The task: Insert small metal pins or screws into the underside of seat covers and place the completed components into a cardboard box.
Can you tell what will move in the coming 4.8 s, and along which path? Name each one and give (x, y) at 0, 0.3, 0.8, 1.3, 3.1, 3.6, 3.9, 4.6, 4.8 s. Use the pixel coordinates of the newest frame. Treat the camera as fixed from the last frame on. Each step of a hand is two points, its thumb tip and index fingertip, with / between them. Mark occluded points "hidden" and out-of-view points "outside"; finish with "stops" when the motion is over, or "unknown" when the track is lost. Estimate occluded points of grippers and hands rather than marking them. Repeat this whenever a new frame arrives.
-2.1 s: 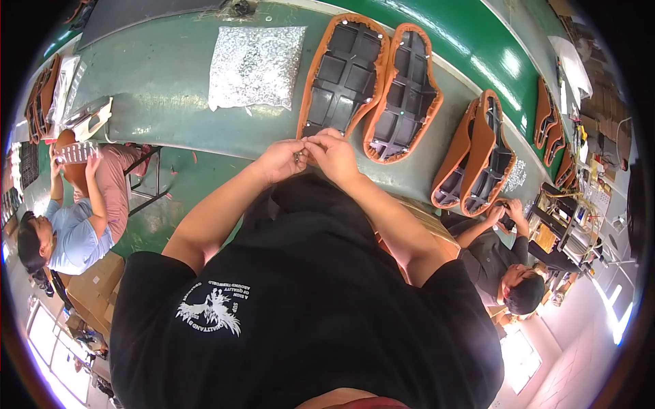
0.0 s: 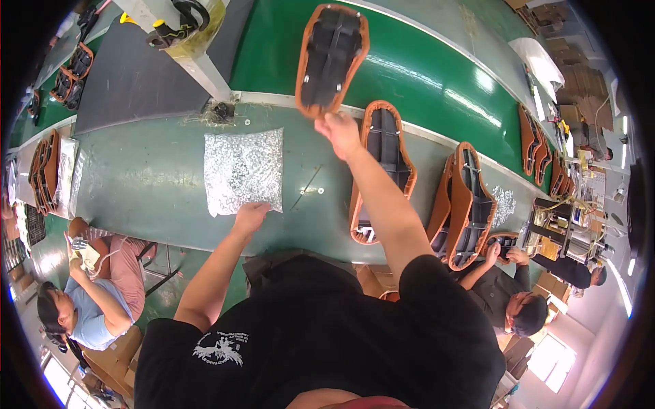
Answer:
brown seat with black underside: (332, 59) (371, 60) stops
brown seat with black underside: (385, 164) (366, 167) (337, 174) (326, 186) stops
handful of small metal nuts: hidden hidden (292, 235) (305, 216) hidden hidden hidden (293, 214) (305, 213)
left hand: (263, 212)/(263, 218) (283, 212)/(285, 217) (298, 222)/(303, 226) (300, 198)/(313, 202) unknown
right hand: (315, 126)/(315, 123) (381, 153)/(393, 141) (354, 209)/(365, 193) (317, 221)/(312, 214) (314, 146)/(312, 145) (310, 152)/(312, 151) (308, 146)/(311, 144) (302, 218)/(302, 214) (315, 221)/(311, 212)

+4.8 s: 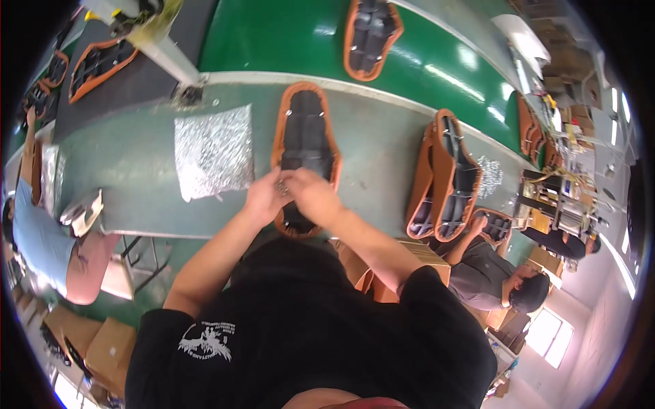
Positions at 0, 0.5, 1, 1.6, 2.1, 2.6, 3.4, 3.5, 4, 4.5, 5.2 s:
handful of small metal nuts: (281, 188) hidden hidden hidden (284, 221) (282, 226) (280, 233) (279, 233) hidden hidden hidden
left hand: (274, 170)/(289, 173) (286, 192)/(291, 188) (288, 211)/(290, 210) (286, 207)/(289, 209) (282, 202)/(295, 209) (285, 228)/(287, 223) (280, 232)/(283, 228) (280, 234)/(282, 228) (281, 230)/(283, 229) (282, 228)/(285, 233) (273, 225)/(278, 227)
right hand: (291, 194)/(286, 186) (328, 126)/(329, 121) (323, 118)/(319, 117) (323, 117)/(329, 119) (292, 230)/(290, 223) (327, 221)/(328, 219) (320, 225)/(320, 224) (321, 224)/(321, 222) (327, 234)/(327, 230) (290, 236)/(289, 232) (287, 233)/(286, 228)

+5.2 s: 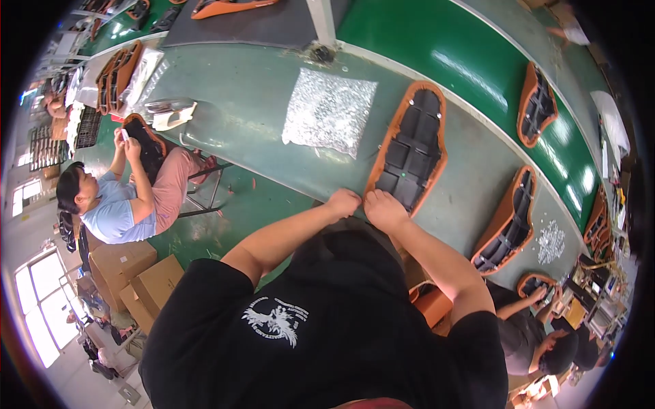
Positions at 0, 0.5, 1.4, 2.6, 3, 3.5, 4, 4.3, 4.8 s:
brown seat with black underside: (410, 153) (410, 153) (407, 157) (480, 60) stops
left hand: (357, 200)/(361, 205) (360, 201)/(360, 207) (349, 170)/(351, 175) (313, 123)/(323, 114) (305, 113)/(311, 107) (305, 132)/(307, 133) (337, 100)/(358, 107) (383, 153)/(397, 167) (424, 251)/(414, 261)
right hand: (370, 211)/(370, 207) (372, 205)/(377, 203) (421, 181)/(426, 176) (376, 120)/(378, 109) (316, 109)/(319, 97) (311, 103)/(323, 105) (347, 105)/(352, 114) (361, 176)/(367, 170) (412, 306)/(414, 306)

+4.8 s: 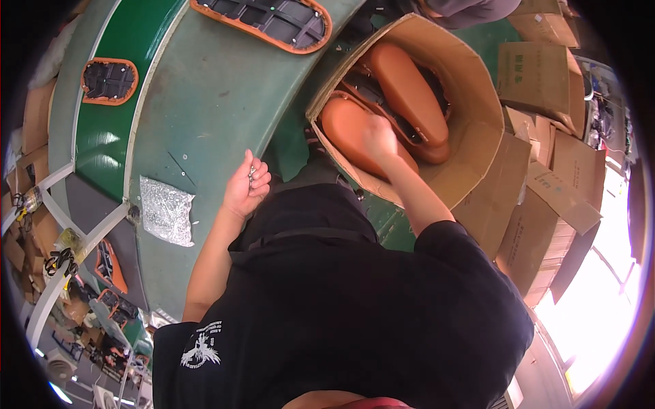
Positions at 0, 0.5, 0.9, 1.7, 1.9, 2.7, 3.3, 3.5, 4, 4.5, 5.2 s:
brown seat with black underside: (360, 138) (363, 144) (373, 145) (225, 88) (222, 85) (204, 74) stops
brown seat with black underside: hidden hidden hidden (351, 131) (351, 131) (375, 145) (175, 199) (170, 172) (146, 156) stops
brown seat with black underside: (110, 266) (110, 266) (110, 266) (110, 266) (110, 266) (110, 266) (110, 266) (110, 266) (110, 266) (106, 265) (146, 245)
left hand: (245, 152)/(251, 169) (272, 172)/(276, 192) (297, 178)/(304, 188) (229, 189)/(241, 191) (227, 204)/(238, 206) (234, 211)/(244, 212) (183, 238)/(190, 238) (172, 231)/(177, 230) (143, 255)/(150, 254) (190, 258)/(193, 253) (176, 252)/(181, 255)
right hand: (363, 130)/(367, 125) (389, 153)/(402, 149) (401, 154)/(394, 149) (234, 131)/(233, 125) (239, 126)/(238, 122) (370, 146)/(376, 138) (186, 187)/(186, 177) (169, 163)/(173, 154) (140, 234)/(133, 230) (116, 265)/(115, 263) (168, 258)/(166, 245)

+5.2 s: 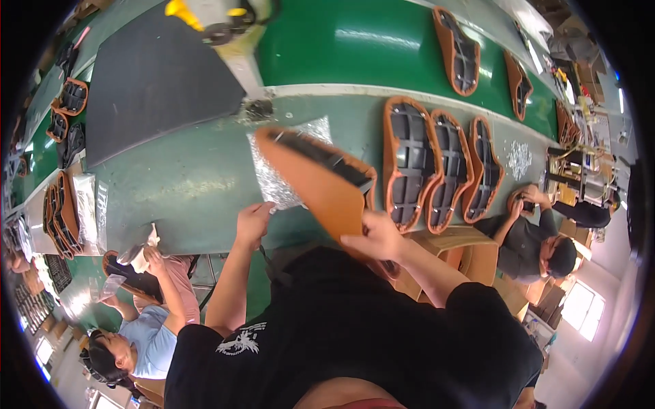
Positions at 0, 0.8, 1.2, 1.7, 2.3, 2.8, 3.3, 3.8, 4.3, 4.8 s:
brown seat with black underside: (325, 194) (359, 158) stops
handful of small metal nuts: hidden (349, 193) (355, 181) (357, 195) (350, 195) (355, 176) (353, 178) (367, 205) (362, 205) (360, 208)
left hand: (267, 205)/(269, 214) (351, 175)/(359, 176) (354, 166)/(362, 166) (358, 179)/(365, 180) (351, 178)/(359, 179) (346, 160)/(355, 158) (353, 162)/(360, 163) (368, 190)/(376, 190) (367, 189)/(371, 192) (363, 194)/(368, 193)
right hand: (341, 238)/(345, 225) (368, 204)/(366, 201) (354, 125)/(352, 118) (332, 112)/(332, 110) (344, 111)/(339, 108) (366, 173)/(365, 168) (372, 130)/(369, 125) (366, 105)/(363, 103) (366, 104)/(366, 102) (372, 107)/(363, 105)

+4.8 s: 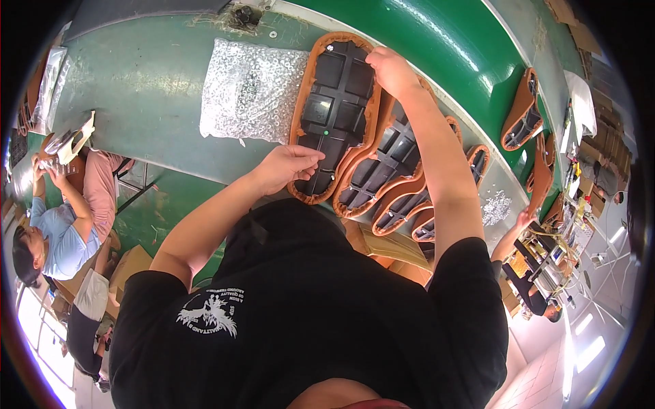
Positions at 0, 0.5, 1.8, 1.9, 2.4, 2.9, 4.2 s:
handful of small metal nuts: (303, 171) (299, 172) (285, 210) (284, 207) (283, 199) (281, 198) hidden
left hand: (314, 157)/(321, 159) (315, 155)/(320, 160) (298, 200)/(303, 201) (296, 197)/(300, 198) (290, 191)/(298, 188) (290, 185)/(297, 186) (291, 191)/(290, 193)
right hand: (379, 70)/(370, 63) (366, 63)/(378, 66) (333, 185)/(333, 178) (335, 181)/(333, 174) (335, 179)/(337, 175) (327, 168)/(337, 176) (293, 199)/(293, 193)

